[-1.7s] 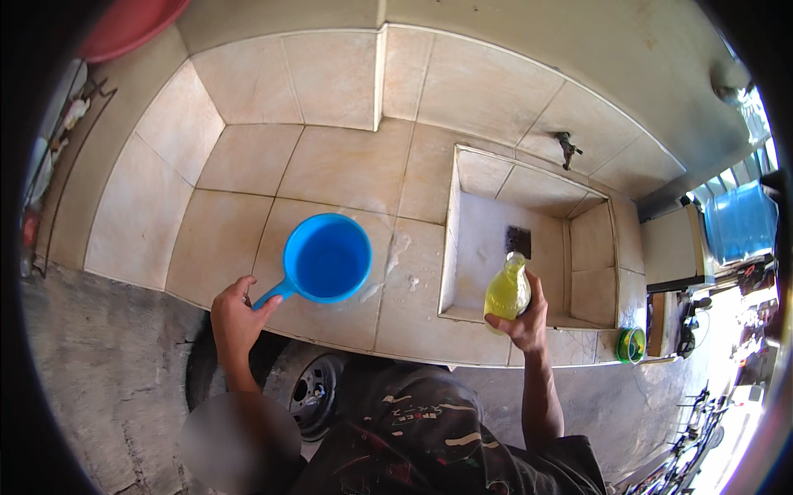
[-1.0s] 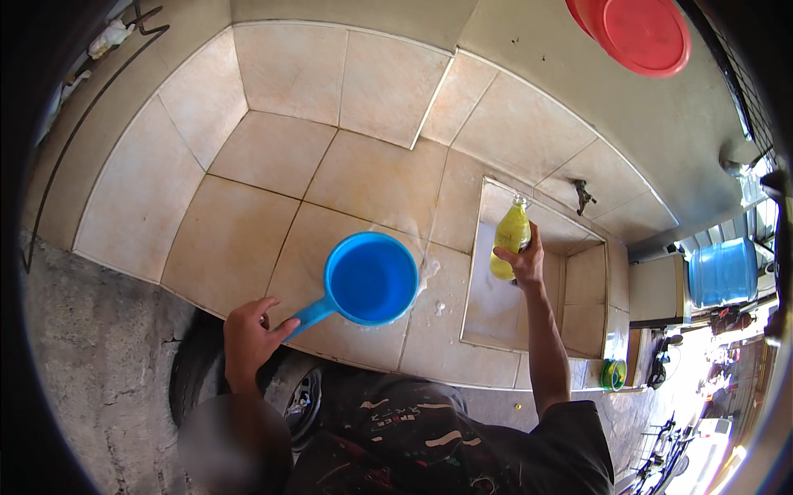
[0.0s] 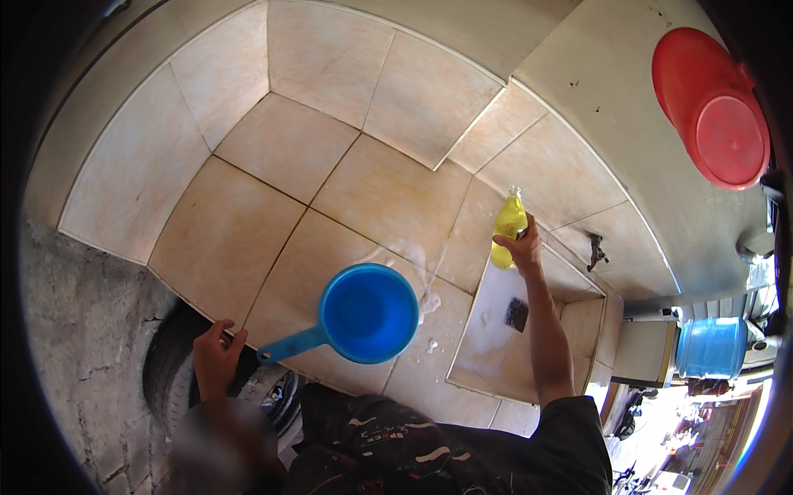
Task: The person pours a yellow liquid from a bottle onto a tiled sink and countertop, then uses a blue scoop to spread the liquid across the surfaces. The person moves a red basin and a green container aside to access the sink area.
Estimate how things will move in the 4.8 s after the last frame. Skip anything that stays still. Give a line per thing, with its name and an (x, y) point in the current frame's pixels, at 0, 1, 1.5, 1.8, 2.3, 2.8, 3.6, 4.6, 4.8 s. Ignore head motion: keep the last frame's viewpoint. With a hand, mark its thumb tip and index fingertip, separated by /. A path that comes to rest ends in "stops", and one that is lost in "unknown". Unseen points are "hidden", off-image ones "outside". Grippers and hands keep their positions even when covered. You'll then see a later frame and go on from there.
bottle of yellow liquid: (509, 228) (490, 190) (488, 189) (490, 187) (519, 222) (536, 362) (501, 429) outside outside
left hand: (243, 333)/(231, 325) (227, 347)/(217, 343) (229, 343)/(218, 338) (230, 342)/(219, 337) (228, 337)/(219, 334) (235, 313)/(225, 304) (319, 414)/(310, 413) (344, 452)/(335, 453) (331, 455)/(323, 456)
right hand: (495, 237)/(514, 215) (479, 201)/(494, 178) (478, 199)/(491, 175) (479, 198)/(495, 173) (504, 228)/(528, 209) (522, 361)/(556, 351) (480, 441)/(514, 412) outside/(474, 484) outside/(467, 487)

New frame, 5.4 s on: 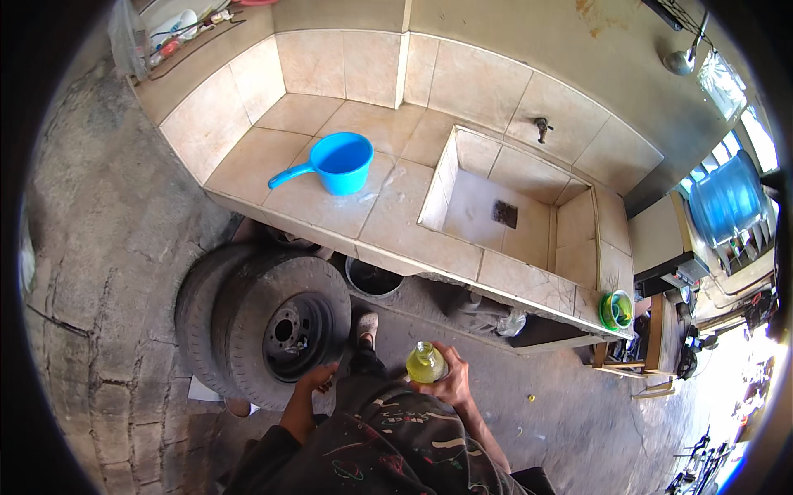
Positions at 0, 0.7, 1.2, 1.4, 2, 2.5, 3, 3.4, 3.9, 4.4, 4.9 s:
bottle of yellow liquid: (426, 364) (429, 365) (460, 356) (469, 351) (485, 326) (491, 317) (487, 270) (466, 221) (465, 191) (494, 186) (493, 174)
blue plastic scoop: (339, 163) (339, 163) (339, 163) (339, 163) (339, 163) (339, 163) (339, 163) (339, 163) (338, 168) (343, 159) (333, 136)
left hand: (336, 362)/(334, 375) (335, 362)/(329, 376) (326, 356)/(322, 369) (326, 353)/(323, 367) (325, 367)/(324, 370) (331, 368)/(331, 367) (319, 240)/(321, 227) (296, 180)/(288, 155) (308, 198)/(301, 202) (324, 198)/(319, 204) (322, 175)/(321, 181)
right hand: (413, 383)/(430, 344) (416, 384)/(434, 346) (441, 372)/(468, 339) (449, 366)/(479, 336) (467, 341)/(496, 308) (471, 330)/(507, 299) (466, 277)/(501, 254) (446, 224)/(480, 208) (447, 199)/(476, 178) (479, 199)/(501, 173) (476, 185)/(502, 163)

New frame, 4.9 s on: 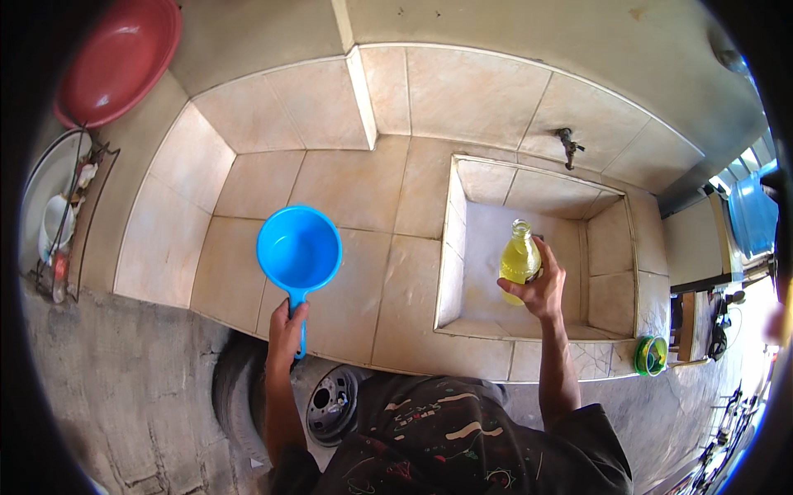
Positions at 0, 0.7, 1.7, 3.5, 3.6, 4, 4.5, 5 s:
bottle of yellow liquid: (519, 261) (546, 306) (536, 337) (521, 320) (521, 321) (536, 316) (540, 325) (547, 330)
blue plastic scoop: (299, 252) (373, 210) (460, 266) (440, 273) (440, 275) (444, 269) (441, 285) (452, 312)
left hand: (305, 304)/(307, 309) (359, 261)/(357, 268) (429, 316)/(423, 315) (426, 323)/(424, 314) (426, 325)/(423, 315) (427, 326)/(421, 322) (427, 344)/(416, 344) (438, 372)/(429, 369)
right hand: (500, 282)/(529, 239) (524, 316)/(562, 290) (515, 341)/(555, 323) (502, 327)/(539, 306) (502, 328)/(538, 307) (519, 323)/(555, 297) (523, 334)/(555, 303) (531, 339)/(561, 306)

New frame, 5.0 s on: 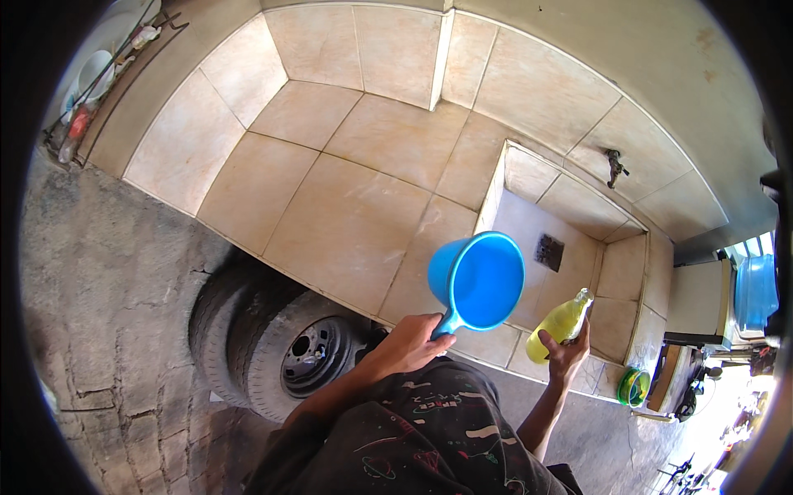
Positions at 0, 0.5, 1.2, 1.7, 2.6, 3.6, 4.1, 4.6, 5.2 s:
bottle of yellow liquid: (559, 327) (550, 343) (556, 361) (558, 356) (400, 130) (321, 63) (319, 64) (308, 69) (264, 105)
blue plastic scoop: (478, 282) (459, 268) (456, 278) (414, 265) (207, 268) (261, 423) (309, 464) (318, 458) (323, 447)
left hand: (453, 338)/(442, 333) (435, 331)/(423, 330) (440, 335)/(430, 338) (401, 322)/(404, 324) (225, 309)/(234, 306) (286, 439)/(294, 435) (328, 465)/(334, 461) (338, 457)/(346, 454) (336, 447)/(339, 444)
right hand: (543, 331)/(576, 308) (534, 346)/(568, 324) (539, 368)/(573, 344) (541, 362)/(576, 338) (385, 139)/(402, 112) (306, 68)/(319, 54) (307, 70)/(320, 57) (299, 78)/(308, 64) (260, 118)/(261, 99)

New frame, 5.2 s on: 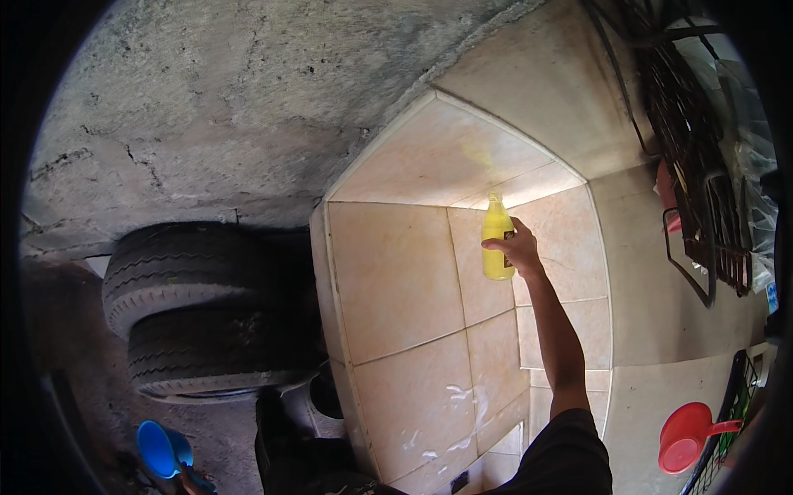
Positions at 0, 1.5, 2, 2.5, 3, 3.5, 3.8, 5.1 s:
bottle of yellow liquid: (498, 239) (542, 346) (487, 400) (471, 431) (527, 434) (494, 478) outside outside
blue plastic scoop: (164, 449) (170, 424) (160, 425) (161, 425) (162, 423) (165, 427) (179, 438) outside
left hand: (180, 465)/(180, 460) (179, 435)/(184, 431) (169, 436)/(173, 435) (166, 424)/(171, 425) (172, 412)/(178, 414) (178, 407)/(183, 410) (200, 408)/(203, 411) outside
right hand: (486, 245)/(498, 225) (532, 348)/(547, 333) (473, 416)/(494, 383) (457, 446)/(480, 421) (518, 432)/(536, 425) (479, 489)/(507, 466) outside outside

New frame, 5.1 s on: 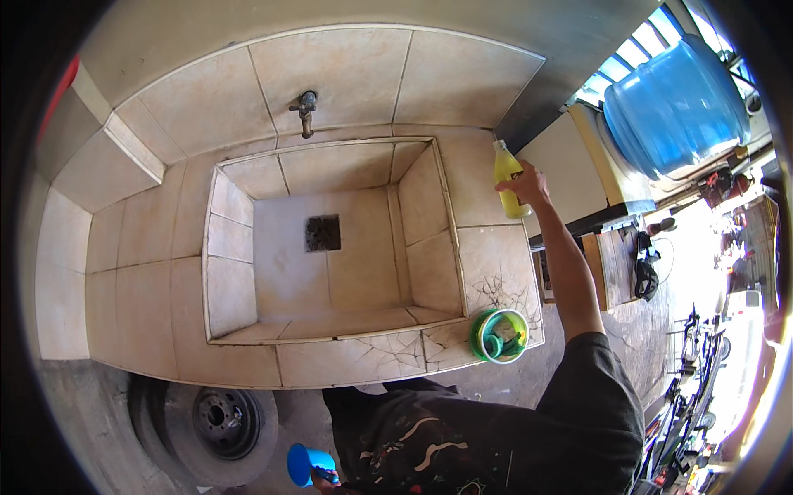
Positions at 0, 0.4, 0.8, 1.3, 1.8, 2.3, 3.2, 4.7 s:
bottle of yellow liquid: (511, 181) (517, 188) (536, 255) (549, 299) (537, 252) (502, 194) (461, 129) (313, 183)
blue plastic scoop: (310, 465) (313, 460) (290, 439) (284, 432) (300, 440) (317, 458) (331, 475) (290, 453)
left hand: (301, 460)/(308, 459) (306, 459)/(313, 459) (288, 443)/(296, 445) (282, 437)/(290, 440) (300, 444)/(307, 443) (315, 461)/(323, 460) (330, 476)/(339, 475) (286, 454)/(293, 454)
right hand: (500, 189)/(513, 167) (508, 198)/(519, 174) (529, 271)/(539, 236) (542, 318)/(553, 280) (533, 270)/(539, 233) (501, 213)/(502, 176) (455, 142)/(461, 118) (296, 197)/(322, 159)

